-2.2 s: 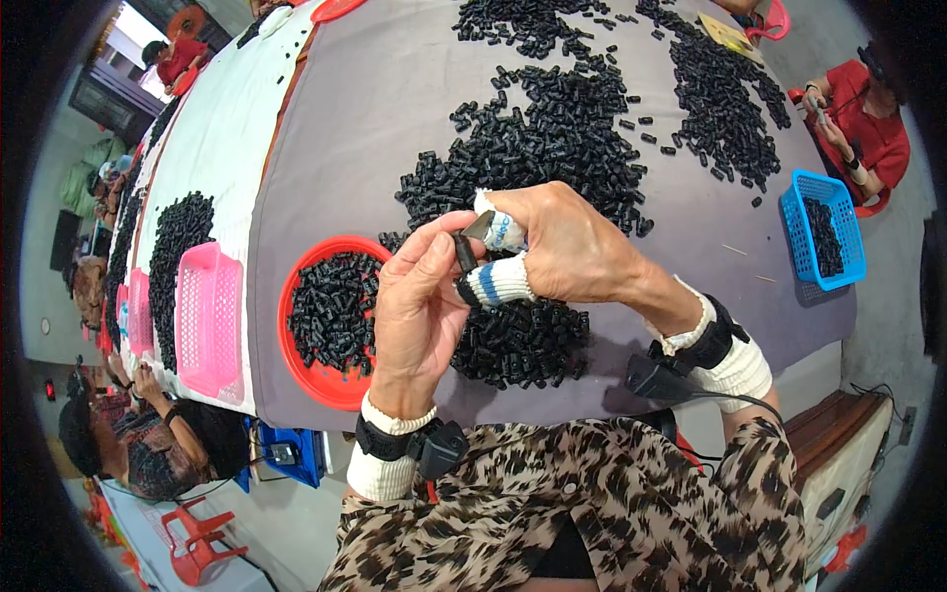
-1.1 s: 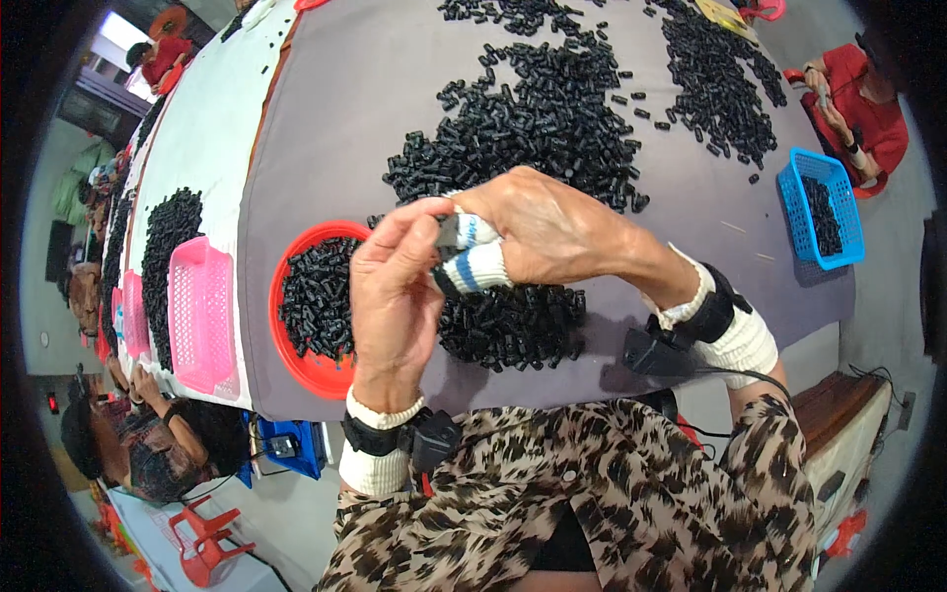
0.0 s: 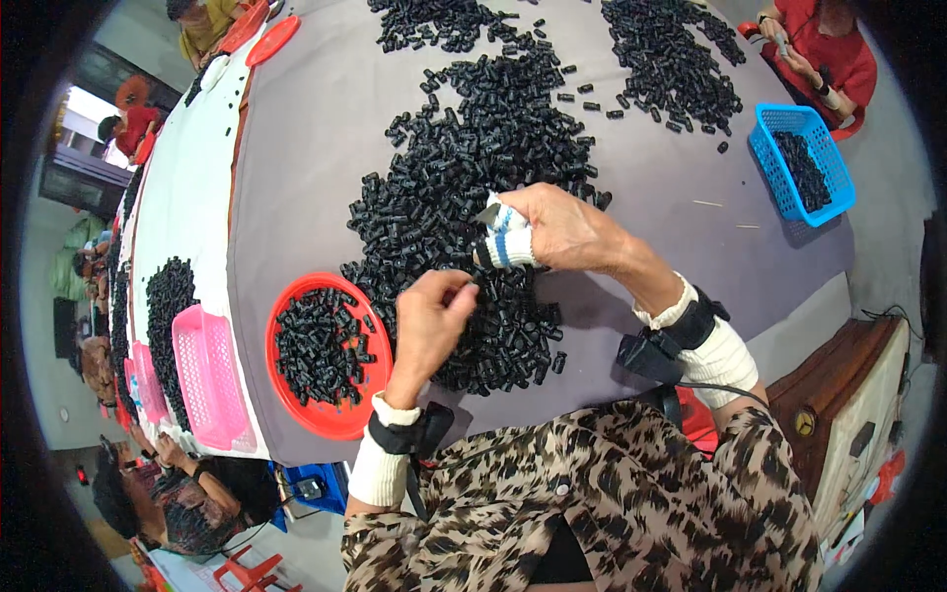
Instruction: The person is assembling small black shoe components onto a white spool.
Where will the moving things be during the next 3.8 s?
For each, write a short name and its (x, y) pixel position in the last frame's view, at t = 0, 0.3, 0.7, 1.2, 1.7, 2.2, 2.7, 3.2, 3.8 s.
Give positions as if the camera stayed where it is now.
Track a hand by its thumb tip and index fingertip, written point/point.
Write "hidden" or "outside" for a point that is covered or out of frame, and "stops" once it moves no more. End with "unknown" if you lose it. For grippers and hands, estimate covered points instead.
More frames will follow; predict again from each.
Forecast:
small trimming knife with cloth-wrapped handle: (496, 216) (444, 221) (409, 214) (394, 185) (426, 214) (457, 215) (423, 217) (415, 229) (419, 241)
small black plastic component: hidden (393, 254) (357, 253) (361, 248) (378, 236) (400, 231) (396, 256) (397, 264) (409, 268)
left hand: (466, 288)/(466, 277) (373, 261)/(385, 239) (332, 264)/(339, 237) (348, 261)/(354, 231) (366, 243)/(369, 201) (358, 232)/(376, 205) (356, 249)/(379, 209) (357, 253)/(383, 217) (373, 247)/(394, 222)
right hand: (494, 249)/(512, 245) (423, 284)/(439, 249) (374, 279)/(396, 233) (361, 243)/(374, 202) (398, 276)/(403, 205) (411, 263)/(423, 216) (401, 293)/(428, 236) (404, 305)/(431, 247) (399, 308)/(443, 255)

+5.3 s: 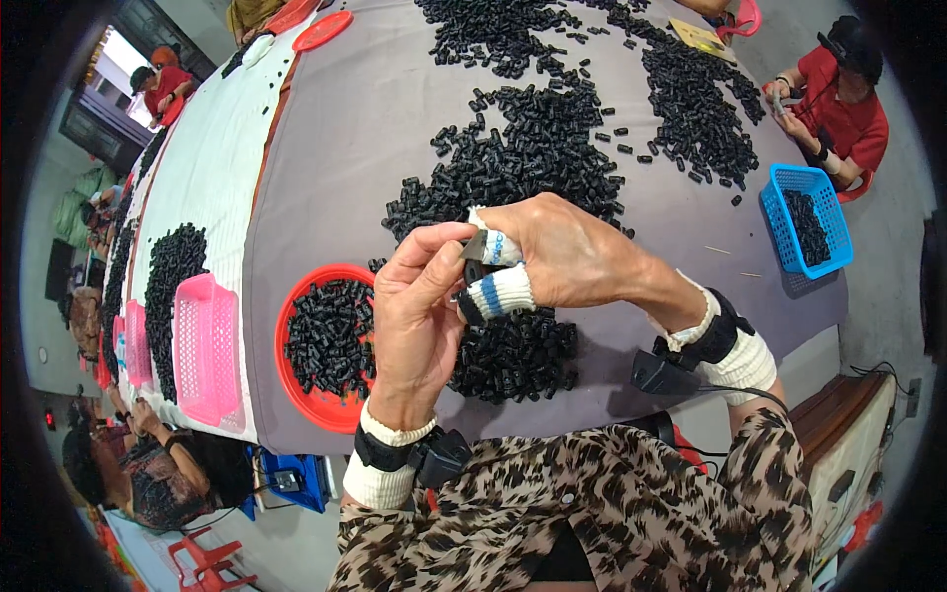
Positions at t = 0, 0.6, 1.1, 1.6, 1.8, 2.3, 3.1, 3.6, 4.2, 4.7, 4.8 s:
small trimming knife with cloth-wrapped handle: (487, 246) (497, 229) (501, 227) (491, 237) (488, 240) (489, 252) (487, 249) (491, 243) (495, 232) (537, 221) (541, 224)
small black plastic component: (472, 271) (470, 256) (474, 256) (472, 263) (472, 266) (474, 270) (473, 272) (463, 264) (317, 321) hidden hidden
left hand: (447, 245)/(463, 225) (439, 243)/(461, 219) (451, 240)/(468, 217) (445, 243)/(464, 220) (444, 244)/(464, 221) (441, 247)/(465, 228) (441, 248)/(461, 231) (446, 254)/(457, 230) (304, 315)/(306, 295) (492, 273)/(490, 257) (491, 275)/(491, 261)
right hand: (472, 302)/(497, 260) (474, 295)/(494, 253) (474, 287)/(493, 240) (479, 297)/(495, 252) (478, 300)/(498, 253) (476, 299)/(506, 265) (474, 301)/(503, 264) (472, 295)/(485, 256) (482, 264)/(506, 250) (536, 244)/(547, 238) (538, 248)/(550, 244)

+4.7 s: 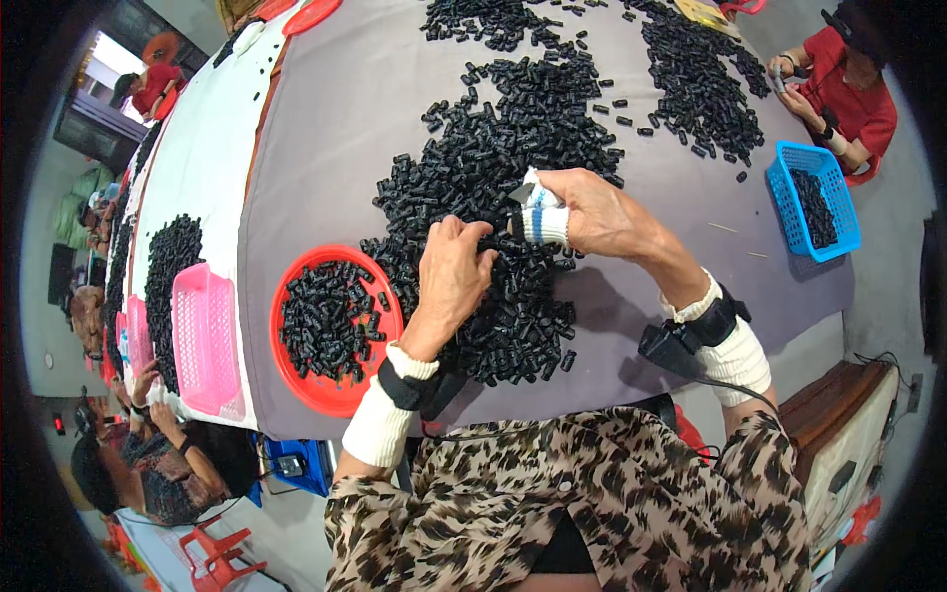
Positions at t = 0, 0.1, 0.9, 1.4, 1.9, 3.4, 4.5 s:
small trimming knife with cloth-wrapped handle: (530, 194) (535, 197) (464, 175) (458, 194) (470, 191) (504, 206) (477, 202)
small black plastic component: hidden (490, 245) (399, 207) (406, 219) (405, 223) (435, 223) (436, 224)
left hand: (486, 249)/(484, 233) (486, 252)/(485, 237) (368, 203)/(392, 174) (374, 213)/(396, 185) (368, 220)/(391, 184) (405, 218)/(422, 191) (403, 221)/(422, 198)
right hand: (529, 219)/(541, 213) (531, 223)/(545, 219) (433, 231)/(445, 184) (421, 239)/(409, 176) (413, 260)/(428, 184) (454, 246)/(465, 196) (437, 248)/(452, 206)

